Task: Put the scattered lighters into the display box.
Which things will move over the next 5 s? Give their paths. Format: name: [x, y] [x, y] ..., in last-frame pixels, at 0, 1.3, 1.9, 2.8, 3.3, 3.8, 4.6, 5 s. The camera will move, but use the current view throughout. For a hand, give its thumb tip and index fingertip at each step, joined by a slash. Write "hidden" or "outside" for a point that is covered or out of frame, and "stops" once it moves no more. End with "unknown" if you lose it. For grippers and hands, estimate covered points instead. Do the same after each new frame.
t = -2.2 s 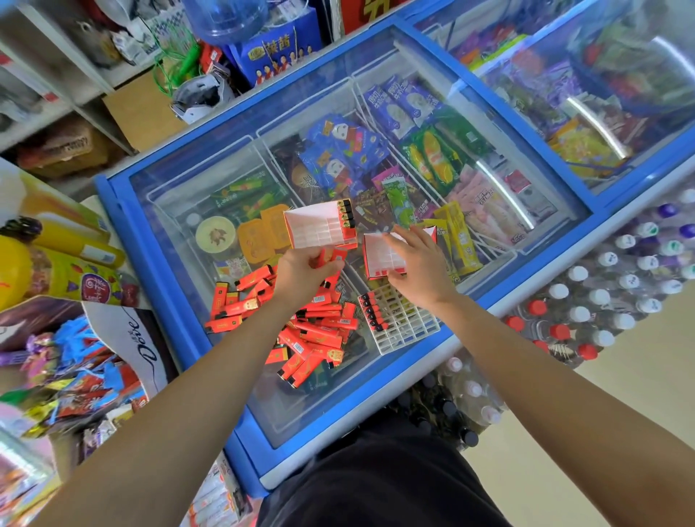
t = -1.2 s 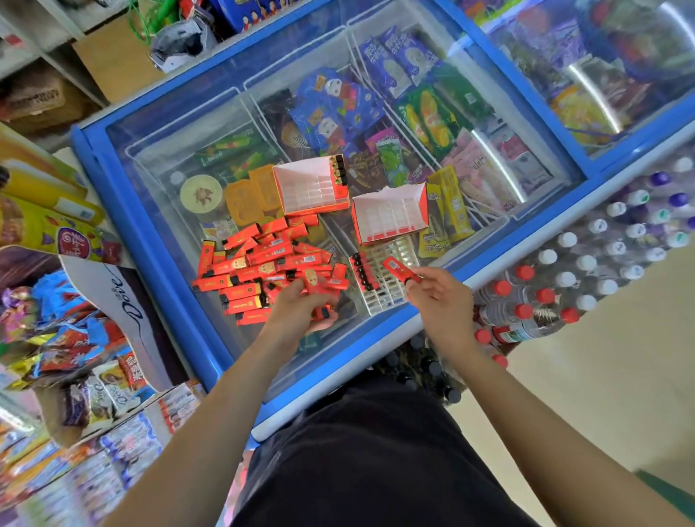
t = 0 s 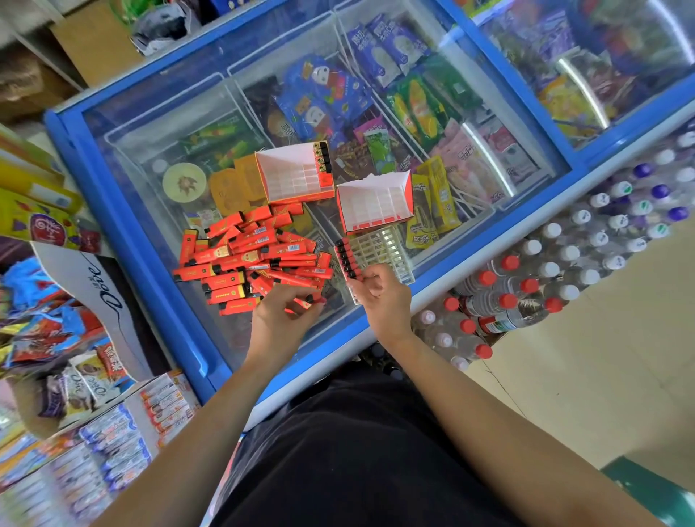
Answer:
red lighter: [361, 278] [366, 291] [359, 285] hidden hidden hidden hidden hidden
red lighter: hidden hidden hidden hidden hidden [257, 310] [312, 321] [343, 310]
small bunch of red lighters: hidden hidden hidden hidden hidden [301, 299] [370, 307] [399, 290]
left hand: [319, 307]/[319, 296] [366, 292]/[339, 237] [358, 289]/[339, 236] [284, 311]/[277, 305] [271, 300]/[256, 296] [264, 311]/[253, 307] [304, 315]/[300, 306] [331, 302]/[340, 292]
right hand: [347, 281]/[361, 278] [371, 295]/[366, 286] [361, 293]/[362, 287] [368, 294]/[369, 262] [285, 309]/[290, 273] [286, 290]/[295, 276] [362, 309]/[360, 297] [388, 293]/[389, 281]

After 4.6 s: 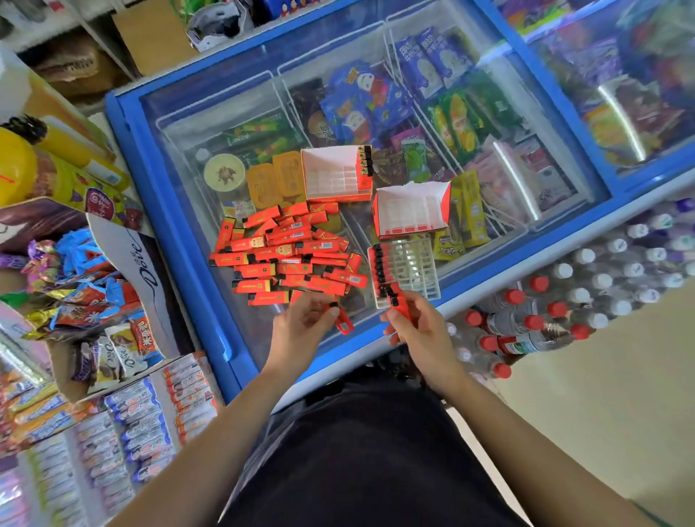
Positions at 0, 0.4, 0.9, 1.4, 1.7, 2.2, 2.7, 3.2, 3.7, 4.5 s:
red lighter: [341, 319] [373, 312] [375, 301] [370, 302] [367, 300] [367, 299] [364, 298] [367, 298] [370, 298] hidden
small bunch of red lighters: [400, 312] [428, 299] [424, 307] [411, 309] [412, 306] [410, 307] [412, 308] [408, 308] [388, 325] [410, 294]
left hand: [333, 312]/[331, 303] [361, 302]/[372, 293] [383, 304]/[366, 301] [378, 308]/[362, 307] [372, 300]/[356, 306] [373, 304]/[356, 300] [365, 303]/[357, 298] [372, 308]/[359, 295] [363, 325]/[369, 314] [359, 300]/[357, 300]
right hand: [391, 313]/[390, 301] [417, 300]/[419, 288] [415, 309]/[416, 295] [400, 311]/[402, 303] [401, 308]/[402, 303] [398, 309]/[401, 300] [401, 311]/[403, 302] [398, 311]/[397, 299] [385, 329]/[376, 323] [406, 296]/[404, 294]

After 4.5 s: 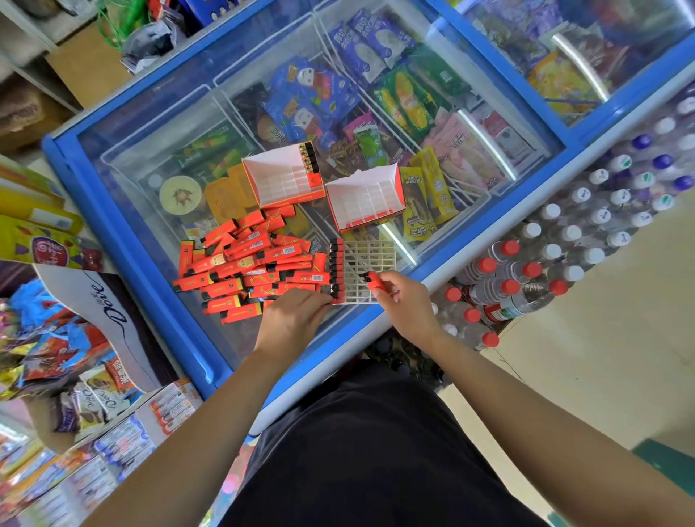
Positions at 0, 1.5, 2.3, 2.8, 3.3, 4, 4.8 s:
small bunch of red lighters: [377, 283] [348, 243] hidden hidden hidden hidden hidden
small bunch of red lighters: hidden hidden hidden [255, 234] [259, 223] [288, 232] [386, 234]
left hand: [325, 299]/[324, 299] [334, 287]/[327, 243] [251, 333]/[232, 305] [253, 335]/[230, 305] [239, 320]/[228, 303] [250, 248]/[239, 235] [273, 248]/[270, 236]
right hand: [373, 285]/[372, 284] [359, 250]/[352, 229] [247, 275]/[239, 232] [249, 253]/[252, 234] [253, 231]/[255, 235] [278, 242]/[277, 241] [371, 228]/[386, 247]

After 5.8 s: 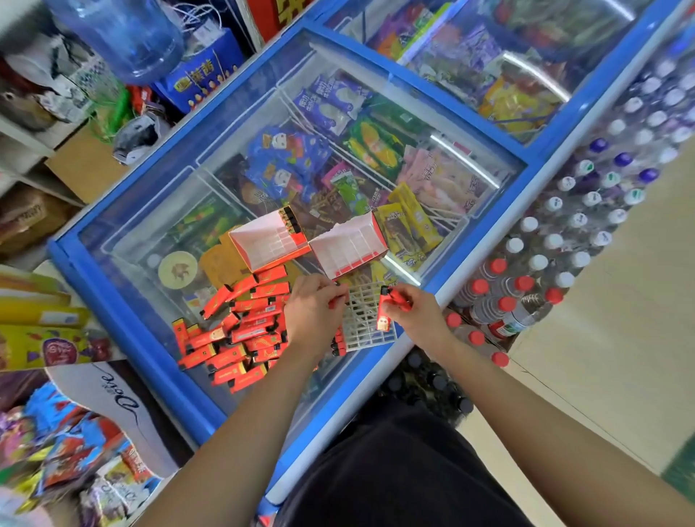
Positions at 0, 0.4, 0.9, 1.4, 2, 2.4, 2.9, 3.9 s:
small bunch of red lighters: [390, 305] [383, 305] [363, 301] [361, 300] [369, 298] [356, 302] [348, 312] hidden
left hand: [343, 296]/[343, 293] [336, 303]/[332, 289] [330, 322]/[322, 296] [340, 293]/[324, 300] [334, 312]/[322, 301] [334, 324]/[324, 312] [335, 326]/[325, 316] [279, 363]/[273, 359]
right hand: [383, 305]/[387, 302] [376, 308]/[384, 301] [354, 309]/[354, 295] [350, 309]/[349, 293] [360, 304]/[363, 295] [355, 312]/[357, 304] [351, 318]/[348, 312] [308, 325]/[313, 312]

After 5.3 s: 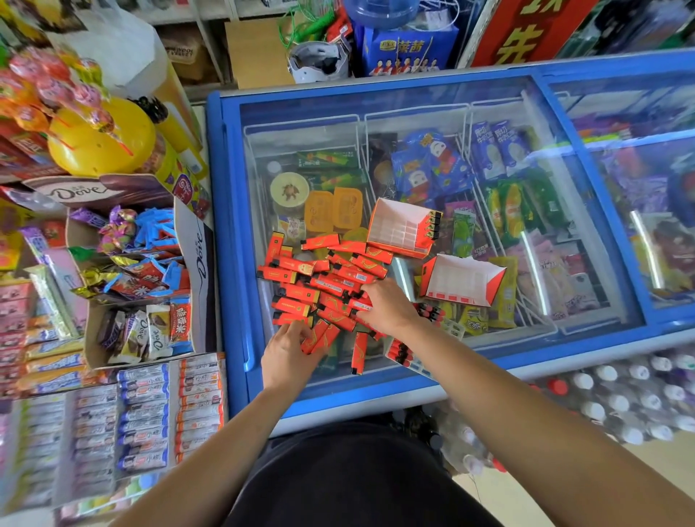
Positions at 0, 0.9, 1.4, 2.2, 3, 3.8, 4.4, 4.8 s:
red lighter: [315, 337] [326, 318] [385, 312] [432, 241] hidden hidden hidden hidden
handful of red lighters: [364, 304] [397, 314] [416, 329] [486, 317] [478, 304] [472, 248] [447, 234] [436, 242]
left hand: [328, 344]/[309, 341] [342, 324]/[343, 315] [390, 320]/[394, 298] [424, 240]/[425, 231] [464, 281]/[472, 273] [412, 213]/[414, 207] [421, 214]/[426, 204] [404, 213]/[407, 209]
right hand: [356, 315]/[363, 306] [378, 320]/[384, 325] [392, 333]/[395, 325] [468, 307]/[468, 310] [449, 300]/[464, 318] [456, 247]/[458, 246] [438, 225]/[436, 227] [427, 233]/[426, 231]

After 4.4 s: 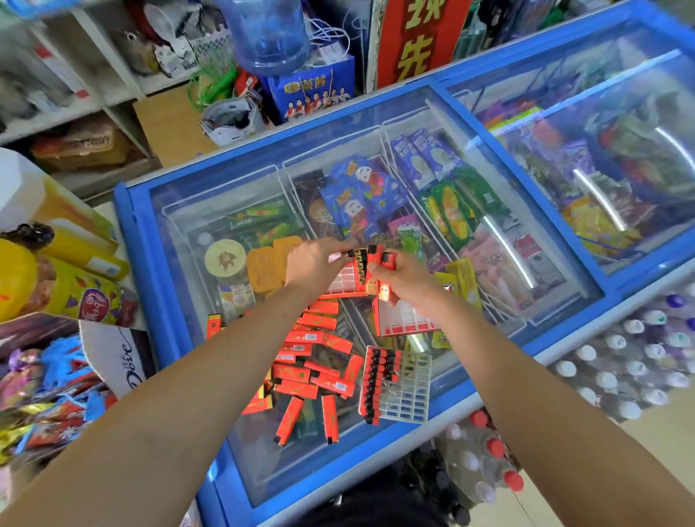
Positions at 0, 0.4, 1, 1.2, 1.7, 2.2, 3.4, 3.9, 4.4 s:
red and white display box with lighters: [339, 273] [327, 280] [320, 278] stops
handful of red lighters: [380, 272] [371, 283] [379, 296] [380, 301] [410, 328] [403, 380] [392, 383] hidden hidden
red lighter: [347, 258] [337, 262] [336, 266] [336, 267] [336, 270] hidden hidden hidden hidden
red lighter: hidden hidden [360, 298] [354, 303] [337, 341] [353, 394] [381, 395] [377, 396] hidden
red lighter: [288, 420] [288, 420] [288, 420] [288, 420] [288, 420] [288, 420] [288, 420] [288, 420] [298, 404]
left hand: [349, 258]/[351, 246] [332, 262]/[335, 256] [358, 286]/[357, 266] [352, 294]/[353, 279] [332, 331]/[331, 318] [349, 387]/[346, 375] [390, 391]/[386, 385] [383, 386]/[383, 388] [313, 396]/[317, 384]
right hand: [368, 267]/[368, 267] [358, 277]/[359, 274] [355, 298]/[358, 294] [355, 307]/[358, 299] [411, 317]/[409, 315] [409, 385]/[416, 379] [394, 402]/[396, 373] [394, 420]/[390, 385] [391, 422]/[390, 385]

